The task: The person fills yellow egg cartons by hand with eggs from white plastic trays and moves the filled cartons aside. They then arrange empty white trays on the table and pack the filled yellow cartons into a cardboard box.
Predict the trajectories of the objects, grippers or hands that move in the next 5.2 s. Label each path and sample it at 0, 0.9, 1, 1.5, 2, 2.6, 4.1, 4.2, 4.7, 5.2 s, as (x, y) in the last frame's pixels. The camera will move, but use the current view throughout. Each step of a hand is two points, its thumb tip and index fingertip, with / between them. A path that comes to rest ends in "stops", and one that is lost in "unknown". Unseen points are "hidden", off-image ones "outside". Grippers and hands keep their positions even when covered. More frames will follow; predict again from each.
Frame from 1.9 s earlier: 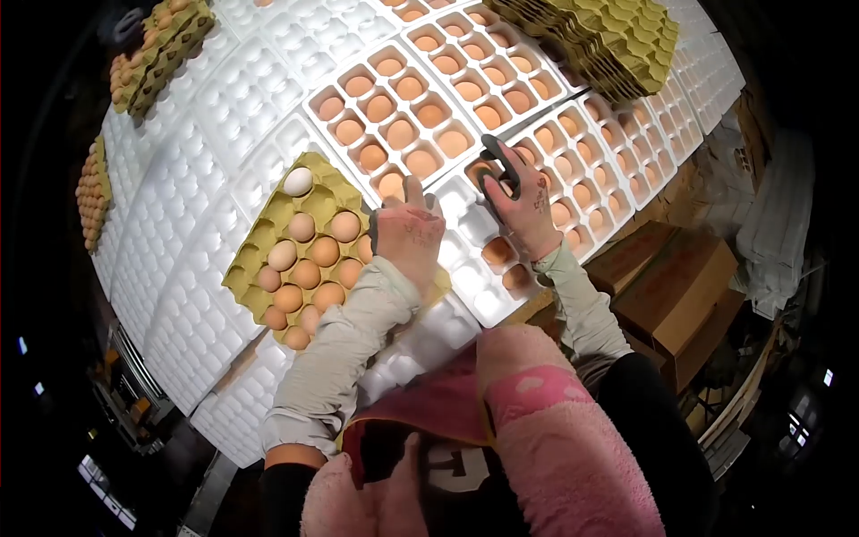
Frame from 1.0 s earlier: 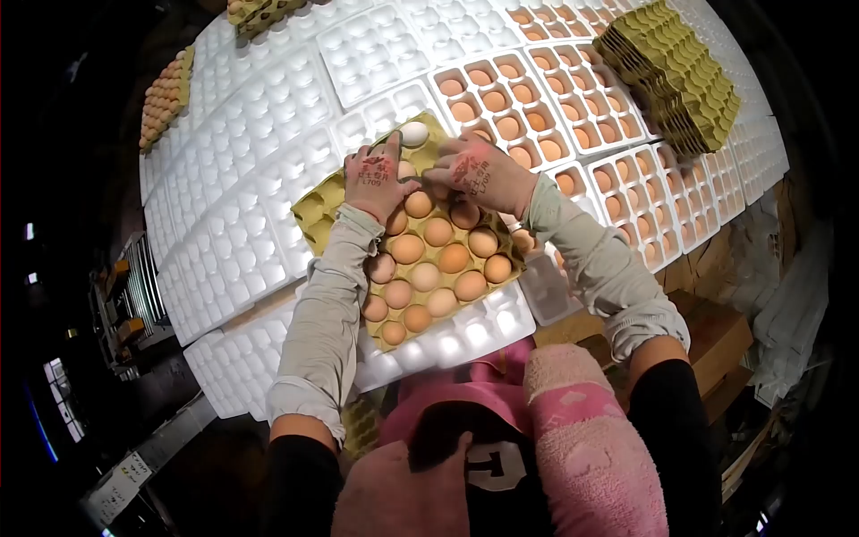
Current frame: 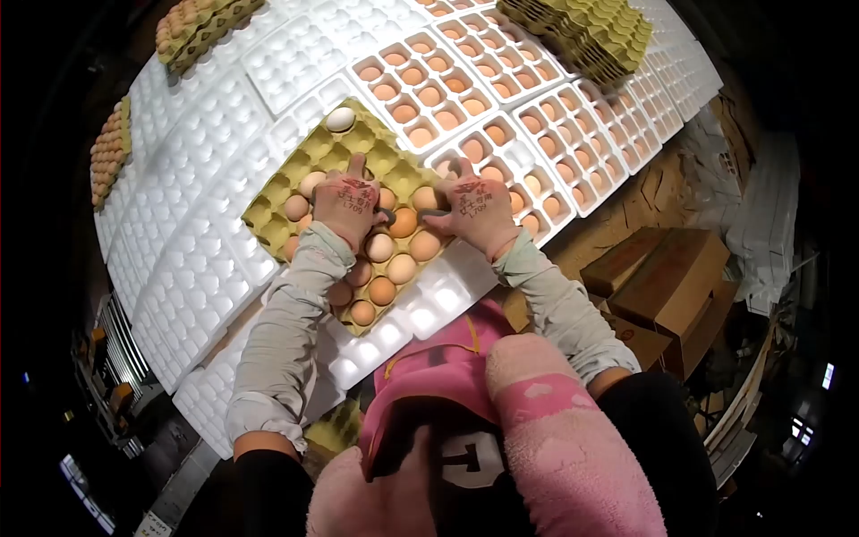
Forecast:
handful of brown eggs: (376, 200) (437, 295) (437, 319) (430, 310) stops
handful of brown eggs: (436, 191) (530, 260) (531, 263) hidden hidden hidden hidden hidden hidden hidden
handful of brown eggs: hidden hidden hidden (301, 256) (270, 296) (291, 258) (305, 228) (251, 264) (323, 307) (342, 280)
handful of brown eggs: hidden hidden hidden (450, 229) (307, 190) (284, 204) (329, 189) (363, 188) (328, 248) (344, 84)
left hand: (379, 223)/(366, 191) (471, 292)/(452, 259) (466, 317)/(440, 293) (432, 303)/(428, 283) (258, 296)/(265, 282) (308, 284)/(296, 255) (304, 245)/(283, 218) (257, 267)/(254, 246) (336, 318)/(309, 298) (359, 294)/(344, 262)
right hand: (434, 219)/(448, 193) (520, 265)/(512, 237) (512, 271)/(504, 239) (473, 241)/(454, 221) (324, 192)/(311, 176) (301, 208)/(289, 194) (337, 197)/(319, 175) (352, 204)/(331, 190) (339, 257)/(326, 247) (354, 72)/(330, 73)

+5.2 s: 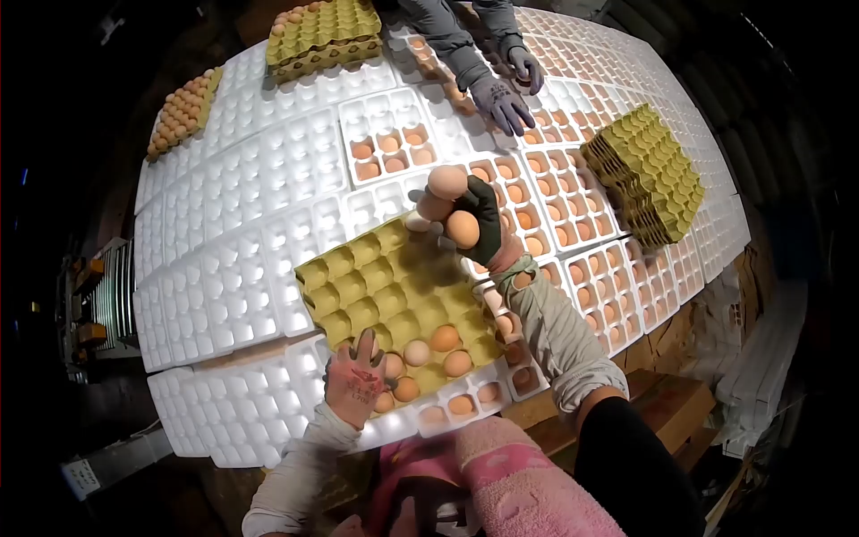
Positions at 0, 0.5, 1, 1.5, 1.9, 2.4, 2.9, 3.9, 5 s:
handful of brown eggs: (373, 365) (396, 205) (428, 105) (403, 112) (388, 114) (383, 124) stops
handful of brown eggs: (448, 204) (472, 138) (496, 109) (444, 85) hidden hidden hidden hidden hidden
handful of brown eggs: hidden hidden hidden hidden hidden hidden (391, 383) (373, 406) (361, 198)
handful of brown eggs: hidden hidden hidden hidden hidden hidden (433, 342) (403, 371) (458, 100)
left hand: (386, 384)/(383, 353) (414, 227)/(409, 186) (438, 117)/(438, 107) (413, 112)/(400, 98) (397, 117)/(403, 98) (444, 137)/(434, 116) (312, 193)/(316, 178) (370, 410)/(362, 385) (378, 219)/(377, 205)
right hand: (462, 198)/(439, 186) (463, 142)/(469, 128) (504, 91)/(503, 83) (435, 98)/(436, 76) (471, 166)/(469, 151) (470, 129)/(476, 120) (418, 289)/(412, 258) (426, 400)/(405, 376) (461, 112)/(456, 92)

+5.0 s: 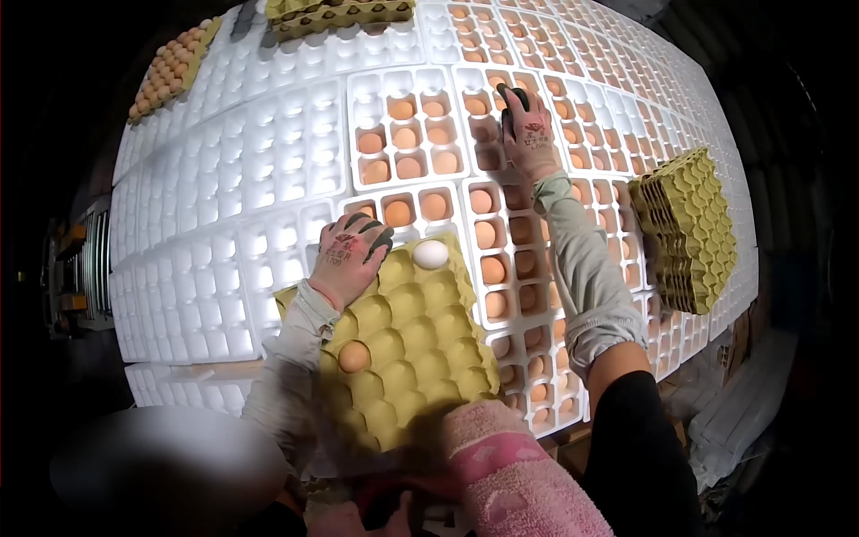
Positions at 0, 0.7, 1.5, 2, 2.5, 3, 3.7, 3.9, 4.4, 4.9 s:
yellow pulp egg carton: (392, 342) (392, 342) (392, 342) (392, 342) hidden hidden (395, 346) (391, 348) (734, 191) (713, 221)
white egg: (429, 254) (429, 248) (591, 358) (568, 404) hidden hidden hidden hidden hidden hidden
brown egg: (354, 357) (357, 364) (532, 405) (586, 392) hidden hidden hidden hidden hidden hidden
left hand: (381, 247)/(382, 226) (357, 379)/(349, 348) (524, 441)/(525, 396) (641, 374)/(656, 345) (583, 324)/(588, 293) (614, 349)/(626, 320) (336, 390)/(293, 369) (341, 400)/(321, 374) (726, 256)/(713, 233) (716, 285)/(711, 245)
right hand: (507, 117)/(506, 89) (442, 276)/(428, 246) (619, 387)/(609, 356) (590, 397)/(586, 385) (533, 281)/(534, 281) (506, 335)/(507, 329) (521, 438)/(539, 422) (491, 399)/(513, 383) (656, 431)/(669, 416) (572, 515)/(573, 509)

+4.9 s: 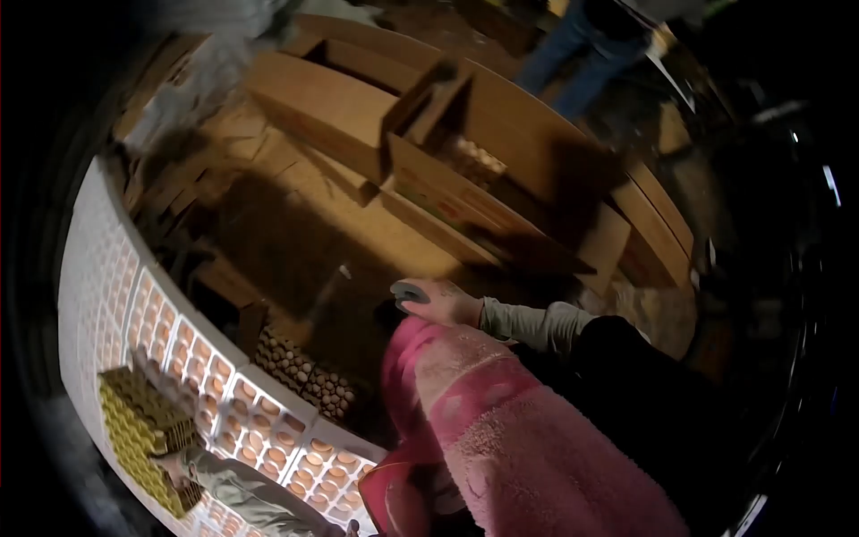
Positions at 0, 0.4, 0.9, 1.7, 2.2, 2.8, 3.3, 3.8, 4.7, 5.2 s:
yellow pulp egg carton: (472, 161) (472, 161) (462, 163) (451, 174) (543, 191) (494, 475) outside outside outside outside
left hand: (149, 435)/(154, 461) (410, 179)/(394, 168) (437, 187)/(438, 196) (420, 200)/(423, 198) (516, 223)/(518, 217) (506, 505)/(483, 506) outside outside outside outside
right hand: (405, 306)/(400, 288) (585, 232)/(583, 220) (484, 143)/(483, 137) (469, 140)/(463, 139) (533, 153)/(517, 156) (520, 445)/(479, 429) outside outside outside/(460, 532) (463, 528)/(457, 524)

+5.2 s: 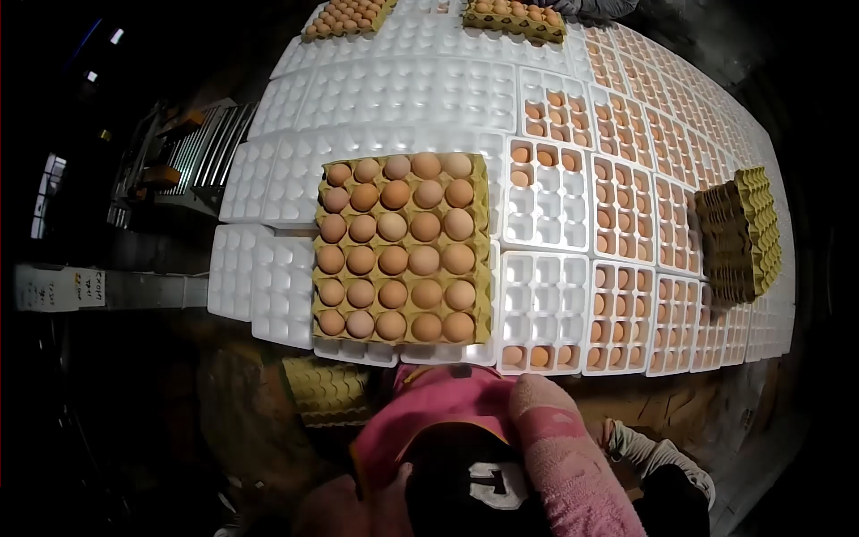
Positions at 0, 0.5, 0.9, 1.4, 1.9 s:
handful of brown eggs: (396, 166) (397, 165) (304, 142) (289, 184) (299, 200)
handful of brown eggs: (458, 165) (460, 164) (484, 122) (438, 136) (444, 133)
left hand: (381, 412)/(388, 398) (413, 172)/(412, 142) (296, 144)/(308, 131) (288, 173)/(299, 171) (299, 180)/(315, 179)
right hand: (506, 361)/(506, 350) (463, 173)/(461, 149) (493, 110)/(475, 98) (413, 129)/(403, 114) (457, 125)/(434, 123)

